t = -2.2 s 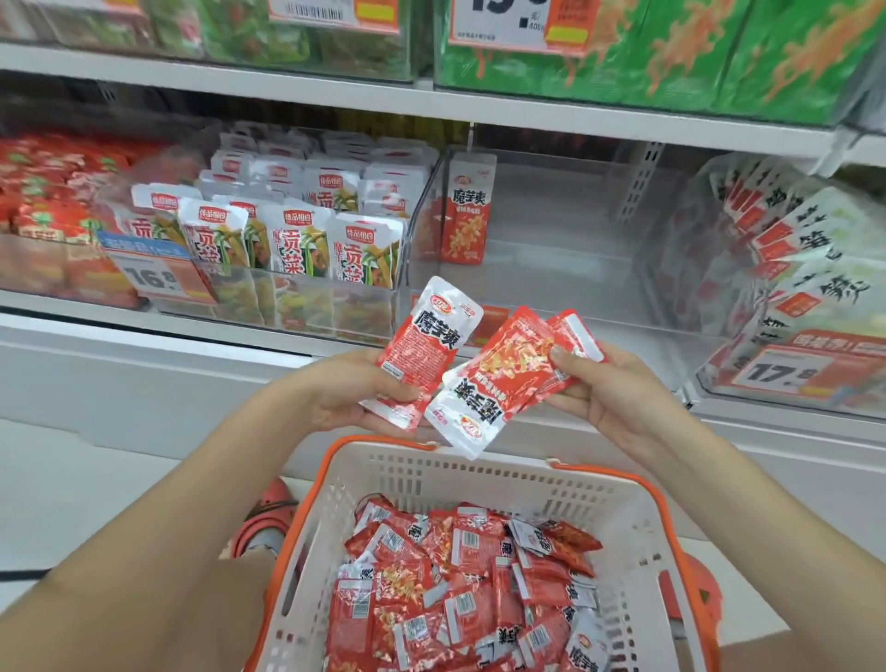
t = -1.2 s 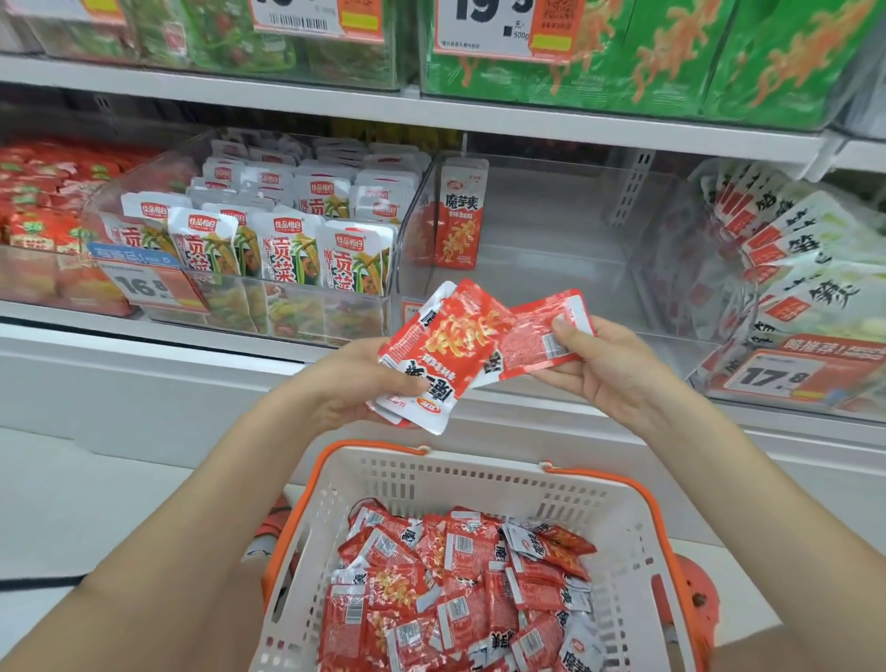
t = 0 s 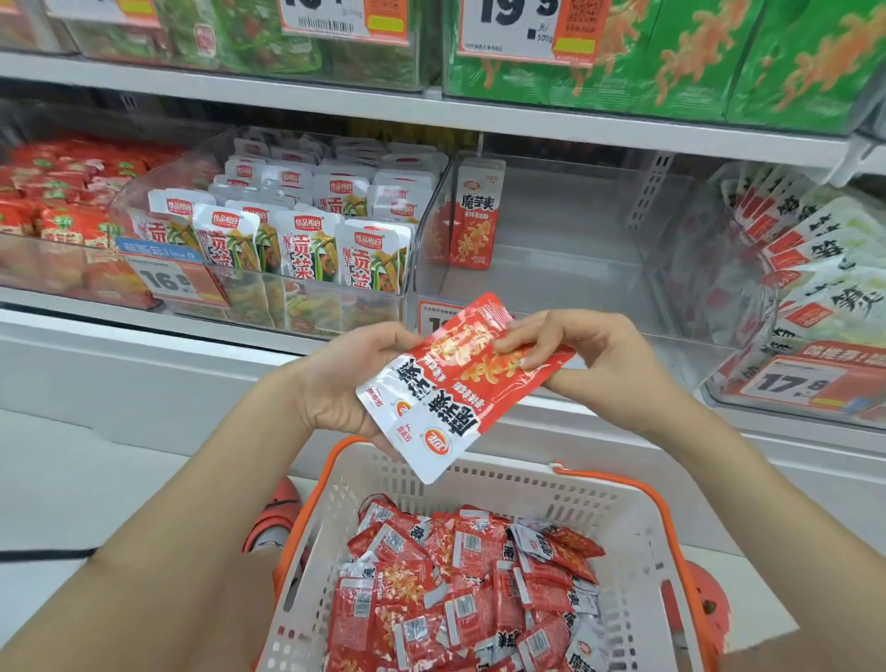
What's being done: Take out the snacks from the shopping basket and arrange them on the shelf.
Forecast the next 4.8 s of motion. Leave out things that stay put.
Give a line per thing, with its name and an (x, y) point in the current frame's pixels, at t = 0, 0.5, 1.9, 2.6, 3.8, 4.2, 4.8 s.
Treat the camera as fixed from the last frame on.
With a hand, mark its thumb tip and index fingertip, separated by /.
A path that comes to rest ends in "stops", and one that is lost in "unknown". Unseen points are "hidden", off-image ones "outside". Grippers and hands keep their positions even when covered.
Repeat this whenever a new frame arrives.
bunch of red and white snack packets: (460, 384) (459, 416) (466, 345) (478, 350) (536, 358) (532, 338) (526, 346)
left hand: (433, 353)/(452, 389) (449, 450)/(470, 431) (486, 367)/(481, 329) (463, 354)/(453, 328) (514, 432)/(497, 323) (543, 444)/(504, 344) (554, 451)/(486, 317)
right hand: (518, 374)/(524, 365) (480, 442)/(464, 355) (488, 398)/(472, 390) (510, 377)/(497, 369) (492, 366)/(495, 350) (492, 370)/(498, 344) (478, 371)/(482, 344)

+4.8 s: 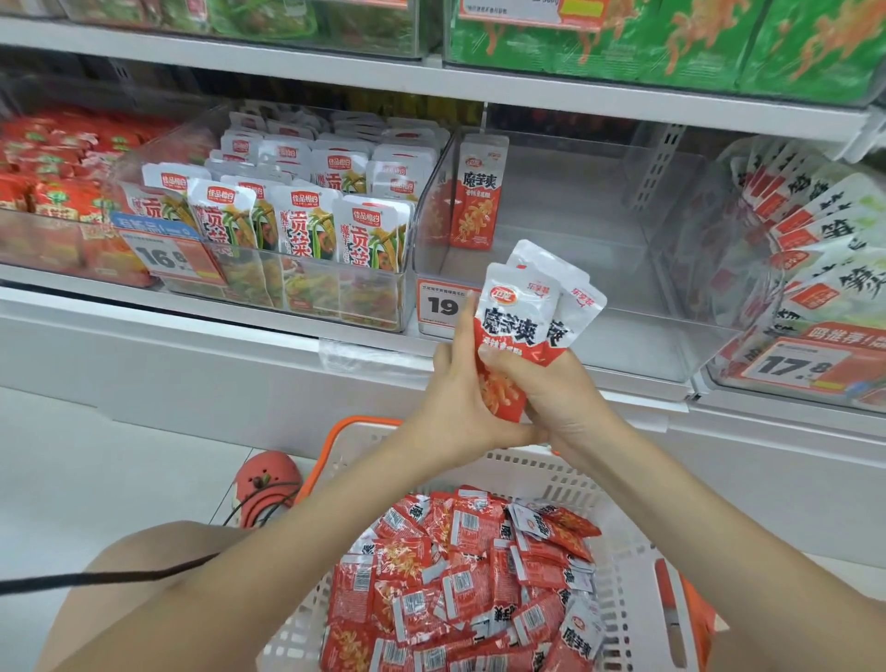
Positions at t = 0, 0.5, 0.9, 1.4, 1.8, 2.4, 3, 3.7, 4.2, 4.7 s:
bunch of red and white snack packets: (526, 326) (514, 335) (493, 349) (497, 344) (498, 349) (444, 348) (457, 365) (468, 351) (498, 363) (558, 230)
left hand: (552, 431)/(486, 296) (525, 397)/(490, 329) (531, 385)/(482, 341) (523, 379)/(480, 323) (527, 374)/(477, 306) (490, 328)/(436, 325) (478, 331)/(498, 304) (494, 389)/(523, 332) (507, 431)/(533, 376) (464, 304)/(455, 290)
right hand: (477, 351)/(482, 323) (474, 344)/(485, 314) (477, 346)/(484, 286) (476, 342)/(497, 270) (490, 332)/(533, 267) (443, 392)/(447, 346) (461, 367)/(452, 354) (533, 350)/(473, 345) (489, 363)/(480, 346) (533, 234)/(539, 219)

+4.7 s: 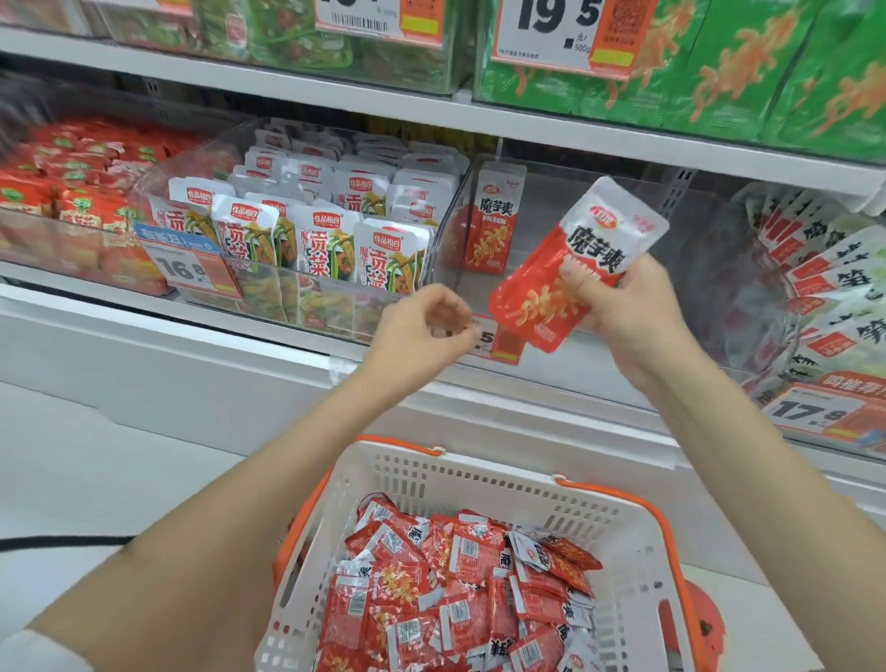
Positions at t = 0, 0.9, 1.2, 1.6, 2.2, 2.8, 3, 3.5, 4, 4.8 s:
bunch of red and white snack packets: (577, 266) (494, 242) (492, 232) (491, 234) (490, 233) (491, 229) (489, 233) (489, 248) (484, 266) (484, 266)
left hand: (480, 333)/(472, 319) (452, 326)/(483, 308) (453, 323)/(482, 310) (452, 328)/(484, 310) (452, 328)/(484, 309) (453, 327)/(484, 305) (452, 328)/(483, 306) (459, 324)/(486, 297) (449, 518)/(459, 512) (429, 634)/(434, 585)
right hand: (552, 268)/(558, 253) (486, 238)/(517, 223) (471, 267)/(508, 233) (480, 256)/(516, 227) (467, 265)/(511, 236) (478, 243)/(518, 222) (474, 255)/(510, 226) (469, 249)/(517, 222) (503, 500)/(508, 491) (469, 629)/(459, 533)

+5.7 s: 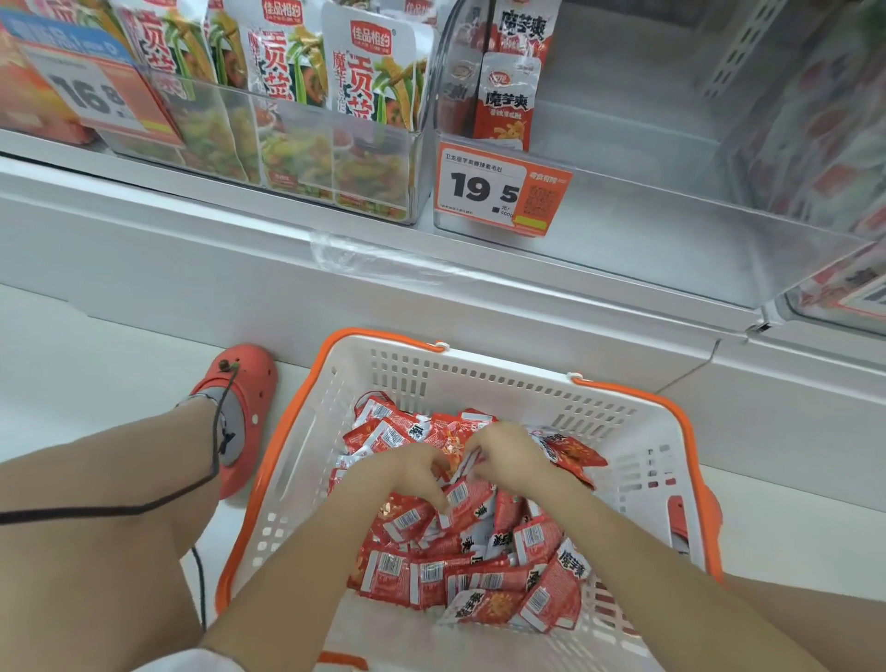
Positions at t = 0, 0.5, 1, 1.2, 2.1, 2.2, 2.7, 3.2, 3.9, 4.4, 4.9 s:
bunch of red and white snack packets: (464, 478) (499, 401) (531, 293) (518, 297) (545, 305) (548, 307) (509, 309) (522, 376) (522, 309) (508, 201) (513, 251)
left hand: (452, 507)/(448, 460) (511, 445)/(515, 401) (574, 272)/(539, 286) (514, 252)/(495, 260) (543, 244)/(568, 266) (542, 235)/(579, 264) (524, 264)/(538, 268) (573, 245)/(598, 323) (552, 372)/(572, 299) (555, 221)/(545, 184) (546, 328)/(572, 268)
right hand: (466, 472)/(459, 458) (508, 401)/(507, 391) (608, 284)/(615, 250) (629, 255)/(633, 224) (594, 245)/(606, 215) (598, 239)/(613, 216) (598, 300)/(518, 262) (530, 342)/(531, 316) (532, 308)/(554, 282) (548, 229)/(536, 223) (481, 211)/(586, 115)

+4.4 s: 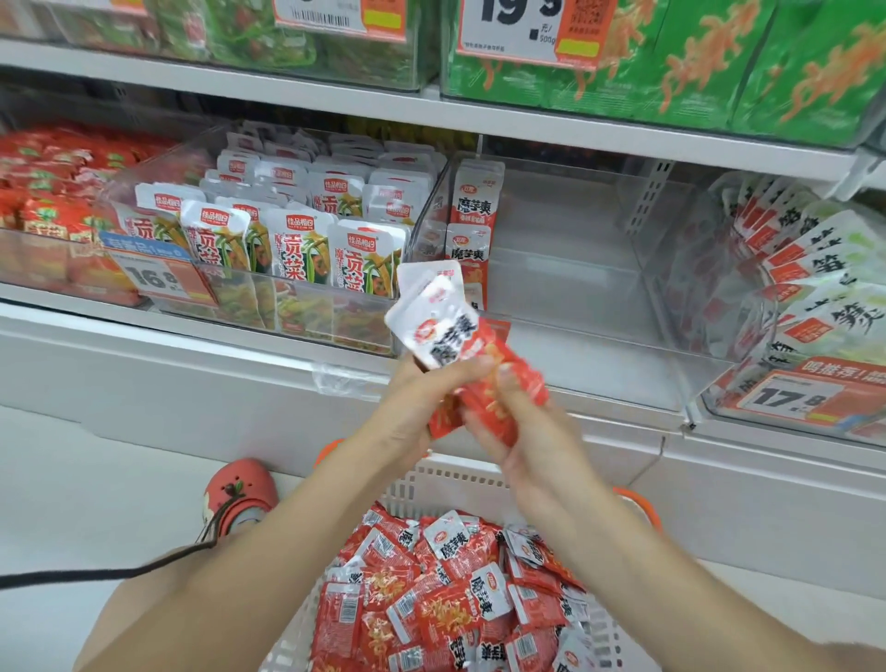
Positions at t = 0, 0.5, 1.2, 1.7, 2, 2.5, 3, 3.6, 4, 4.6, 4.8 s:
bunch of red and white snack packets: (468, 252) (468, 252) (468, 252) (468, 252) (468, 252) (461, 264) (455, 275) hidden hidden hidden hidden
bunch of red and white snack packets: (461, 349) (467, 386) (493, 407) (497, 362) (554, 233) (464, 279) (476, 252) (478, 232) (473, 240) (473, 250) (476, 251)
left hand: (492, 367)/(487, 336) (495, 445)/(512, 396) (513, 488)/(530, 457) (520, 422)/(534, 420) (489, 365)/(472, 351) (451, 370)/(458, 354) (448, 384)/(461, 353) (446, 394)/(461, 350) (443, 400)/(460, 349) (435, 404)/(459, 348) (434, 409)/(459, 358)
right hand: (490, 370)/(484, 362) (438, 365)/(509, 292) (474, 351)/(510, 358) (486, 365)/(486, 346) (542, 232)/(544, 215) (449, 296)/(458, 286) (462, 250)/(474, 227) (468, 260)/(492, 228) (458, 284)/(489, 244) (459, 272)/(492, 233) (463, 273)/(492, 235)

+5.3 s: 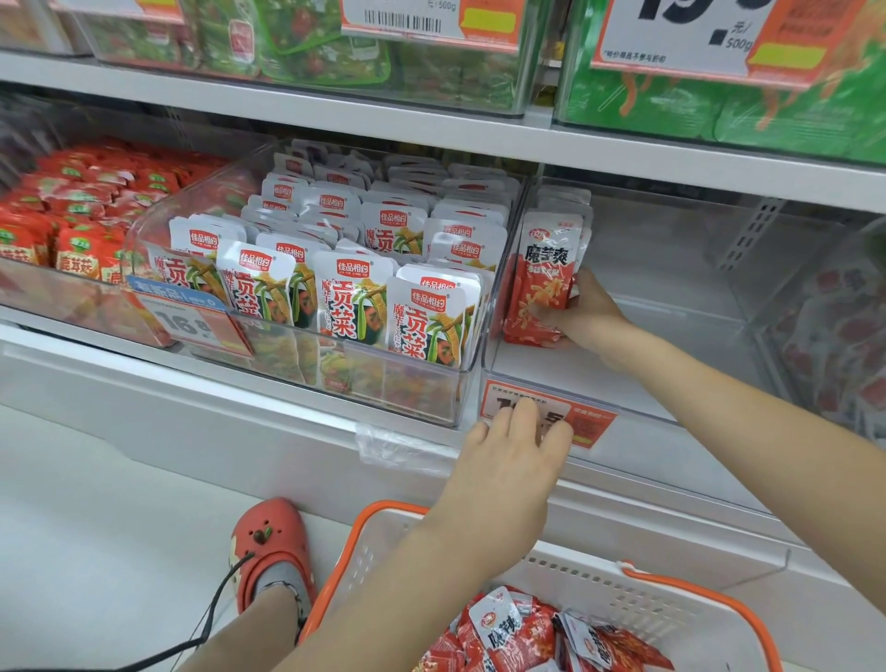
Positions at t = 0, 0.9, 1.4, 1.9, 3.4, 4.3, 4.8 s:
left hand: (513, 502)/(547, 450) (514, 513)/(546, 452) (512, 516)/(546, 451) (512, 518)/(546, 452) (503, 528)/(547, 456) stops
right hand: (525, 307)/(554, 273) (535, 294)/(549, 264) (530, 300)/(564, 272) (535, 290)/(572, 270) (529, 287)/(565, 234) (528, 296)/(577, 252) (533, 292)/(572, 262)

